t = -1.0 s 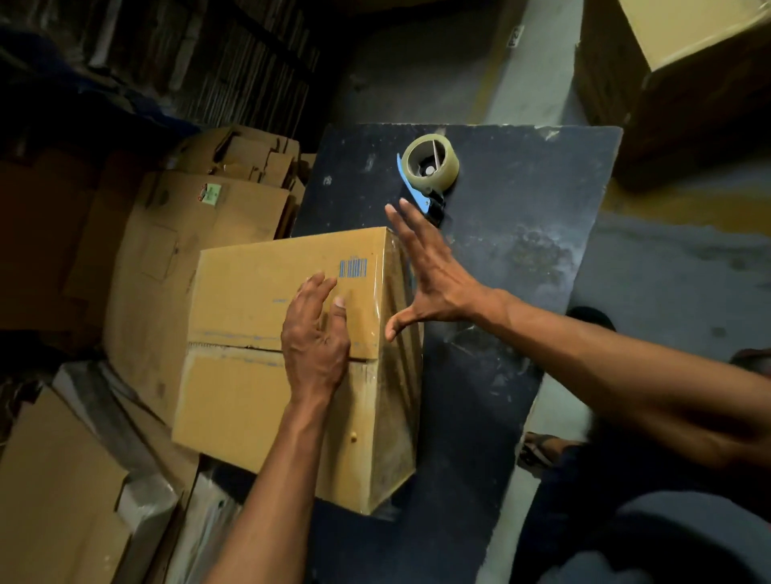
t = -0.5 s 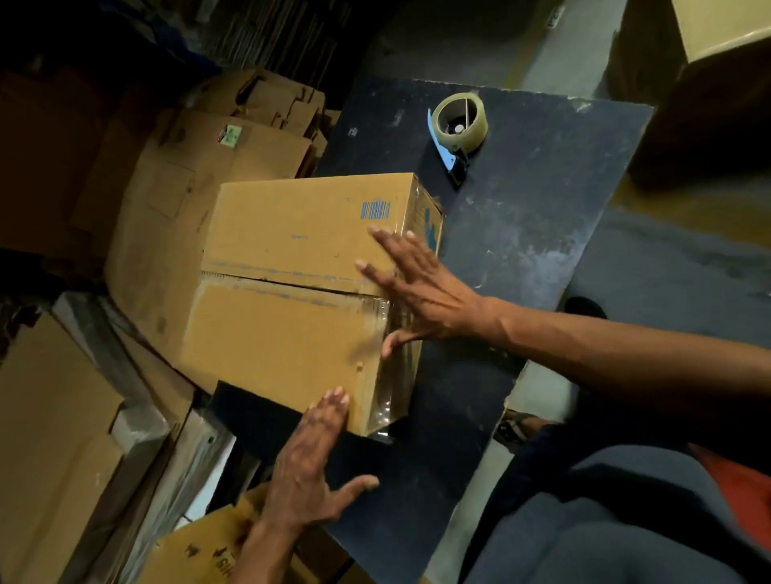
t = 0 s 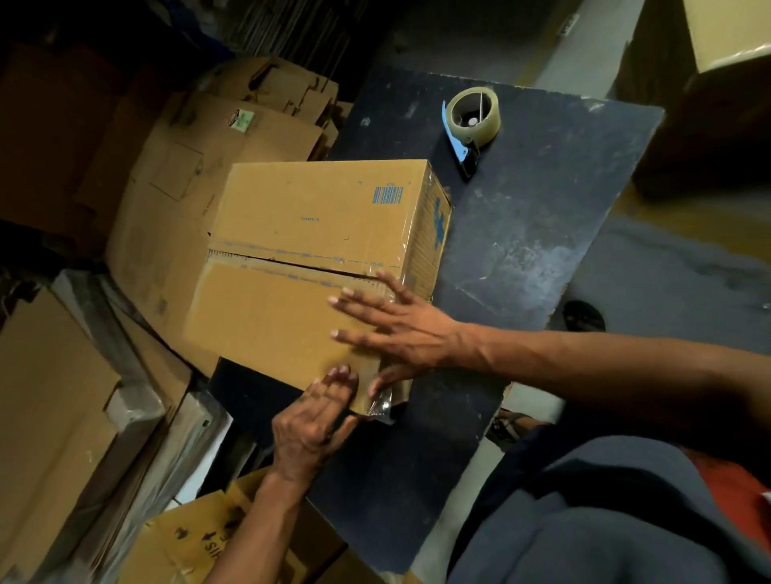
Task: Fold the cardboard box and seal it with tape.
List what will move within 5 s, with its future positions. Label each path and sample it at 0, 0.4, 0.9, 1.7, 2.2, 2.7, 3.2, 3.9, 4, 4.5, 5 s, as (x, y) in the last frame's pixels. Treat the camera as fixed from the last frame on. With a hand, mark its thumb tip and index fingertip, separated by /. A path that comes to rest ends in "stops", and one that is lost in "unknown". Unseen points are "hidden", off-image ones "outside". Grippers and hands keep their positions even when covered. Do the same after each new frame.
brown cardboard box with blue barcode: (316, 275) (316, 275) (316, 275) (316, 275) (316, 275) (316, 275) (324, 272) (322, 272) (302, 260) (376, 27) outside
left hand: (355, 406)/(347, 375) (360, 405)/(346, 374) (386, 402)/(353, 369) (360, 404)/(346, 371) (369, 403)/(347, 373) (358, 399)/(351, 374) (232, 338)/(214, 347) (230, 320)/(224, 341) (207, 314)/(190, 342) outside/(140, 50) outside
right hand: (372, 386)/(336, 320) (374, 391)/(343, 337) (398, 393)/(355, 345) (376, 379)/(353, 345) (373, 380)/(352, 346) (377, 383)/(352, 357) (282, 233)/(276, 214) (272, 192)/(271, 167) (261, 177)/(255, 150) outside outside

